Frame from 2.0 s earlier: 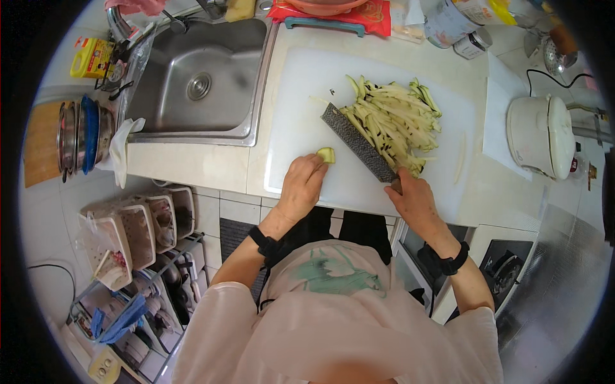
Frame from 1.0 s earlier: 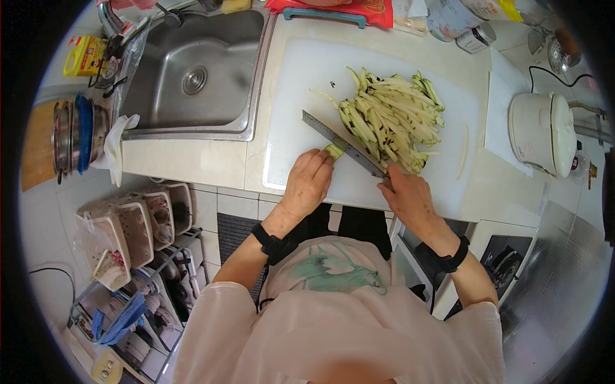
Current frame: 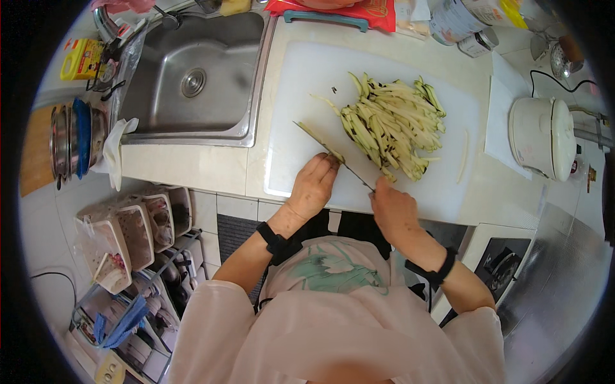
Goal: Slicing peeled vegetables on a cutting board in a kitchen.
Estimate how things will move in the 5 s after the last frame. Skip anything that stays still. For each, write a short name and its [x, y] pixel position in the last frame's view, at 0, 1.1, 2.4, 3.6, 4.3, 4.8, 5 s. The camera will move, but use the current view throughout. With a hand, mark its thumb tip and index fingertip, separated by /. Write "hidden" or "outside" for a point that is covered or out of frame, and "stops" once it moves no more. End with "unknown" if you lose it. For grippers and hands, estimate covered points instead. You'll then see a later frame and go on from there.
dark cleaver: [341, 161] [340, 144] [344, 179] [396, 169] [381, 152] [371, 132] [368, 132]
pile of eggplant strips: [396, 122] [396, 122] [396, 122] [393, 121] [387, 117] [384, 107] [382, 107]
left hand: [330, 176]/[336, 163] [329, 176]/[334, 167] [287, 166]/[290, 156] [341, 138]/[325, 125] [321, 121]/[321, 117] [312, 99]/[315, 100] [311, 93]/[316, 95]
right hand: [372, 195]/[382, 189] [369, 189]/[381, 183] [383, 212]/[392, 204] [438, 176]/[446, 174] [427, 161]/[429, 158] [419, 149]/[422, 149] [416, 148]/[417, 148]

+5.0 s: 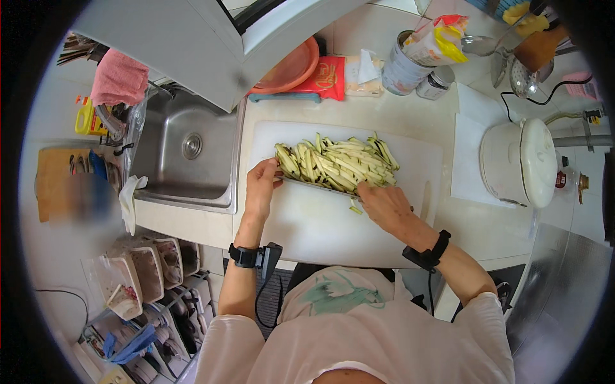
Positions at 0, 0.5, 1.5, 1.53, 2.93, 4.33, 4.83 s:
dark cleaver: [325, 188] [335, 208] [401, 193] [403, 189] [395, 169] [317, 200] [321, 186]
left hand: [274, 160]/[281, 160] [269, 166]/[274, 164] [303, 190]/[292, 178] [304, 192]/[292, 179] [339, 199]/[326, 163] [279, 203]/[261, 180] [273, 174]/[266, 148]
right hand: [371, 197]/[372, 196] [375, 222]/[384, 219] [425, 223]/[434, 219] [428, 221]/[437, 217] [432, 188]/[435, 186] [347, 234]/[357, 225] [345, 219]/[356, 213]

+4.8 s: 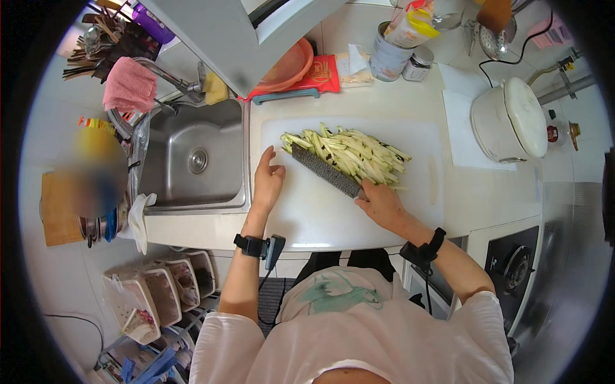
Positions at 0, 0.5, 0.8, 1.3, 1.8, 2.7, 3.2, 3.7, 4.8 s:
dark cleaver: [329, 173] [340, 180] [345, 190] [348, 182] [354, 182] [407, 153] [414, 158] [415, 164] [413, 157]
left hand: [280, 169]/[271, 147] [293, 165]/[298, 139] [291, 163]/[294, 136] [305, 192]/[316, 183] [343, 191]/[354, 173] [331, 210]/[337, 196] [376, 211]/[381, 194] [390, 197]/[388, 186] [386, 193]/[378, 169]
right hand: [357, 201]/[366, 193] [374, 202]/[382, 196] [382, 206]/[389, 199] [392, 190]/[395, 187] [389, 187]/[394, 185] [430, 193]/[438, 189] [433, 195]/[439, 194] stops

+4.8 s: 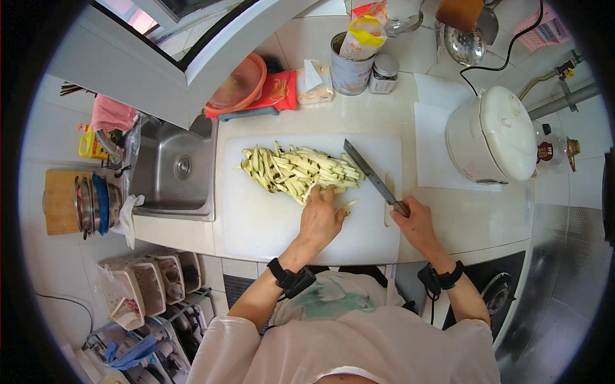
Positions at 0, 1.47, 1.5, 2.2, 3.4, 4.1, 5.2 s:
dark cleaver: [373, 176] [380, 173] [382, 173] [393, 184] [386, 177] [391, 174] [388, 185]
left hand: [339, 212]/[331, 187] [317, 194]/[315, 161] [316, 194]/[315, 161] [343, 223]/[350, 205] [276, 229]/[278, 218] [217, 227]/[216, 216] [87, 249]/[82, 241]
right hand: [394, 213]/[403, 212] [395, 220]/[401, 221] [395, 220]/[400, 222] [398, 226]/[402, 231] [394, 221]/[398, 226] [403, 200]/[398, 210] [397, 205]/[390, 227]

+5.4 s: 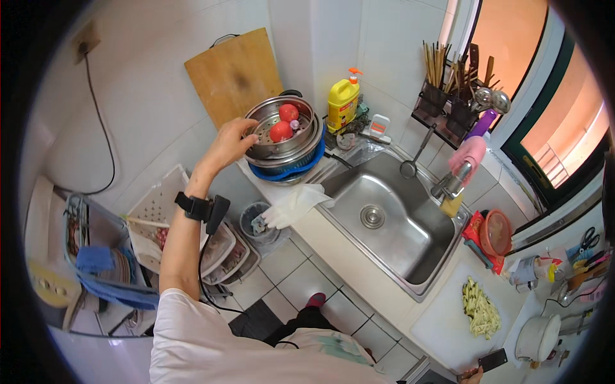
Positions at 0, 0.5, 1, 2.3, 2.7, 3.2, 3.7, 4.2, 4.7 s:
dark cleaver: [492, 361] [483, 361] [479, 369] [470, 376] [473, 377] [482, 367] [477, 355] [458, 334] [447, 329]
small purple shallot: hidden hidden hidden hidden hidden [298, 121] [438, 311] stops
left hand: [255, 138]/[256, 124] [259, 141]/[261, 132] [261, 152]/[262, 151] [264, 150]/[268, 150] [263, 139]/[265, 138] [302, 126]/[308, 121] [437, 313]/[441, 309] stops
right hand: [486, 363]/[477, 370] [477, 366]/[467, 373] [471, 375]/[463, 378] [460, 382]/outside [459, 382]/[454, 383] [465, 377]/[460, 381] [462, 380]/outside [450, 363]/[452, 366] [442, 357]/[446, 361]

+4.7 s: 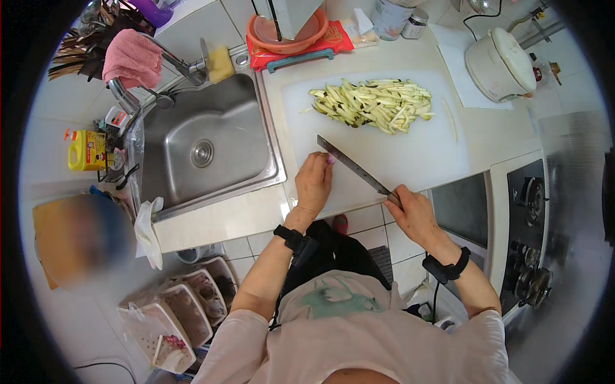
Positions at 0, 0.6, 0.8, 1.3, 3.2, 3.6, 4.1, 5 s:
dark cleaver: [356, 168] [351, 167] [351, 165] [345, 161] [349, 144] [348, 146] [343, 145] [347, 150]
small purple shallot: [330, 159] [328, 156] [327, 157] [326, 156] [315, 143] [316, 143] stops
left hand: [330, 165]/[328, 157] [331, 163]/[331, 157] [330, 165]/[329, 158] [327, 166]/[328, 157] [315, 149]/[313, 142] [316, 150]/[315, 142] [318, 152]/[316, 145] [319, 163]/[320, 154]
right hand: [387, 202]/[399, 200] [384, 199]/[395, 194] [385, 195]/[395, 189] [379, 187]/[388, 182] [392, 164]/[400, 158] [388, 167]/[396, 161] [379, 170]/[387, 164] [387, 171]/[395, 164]

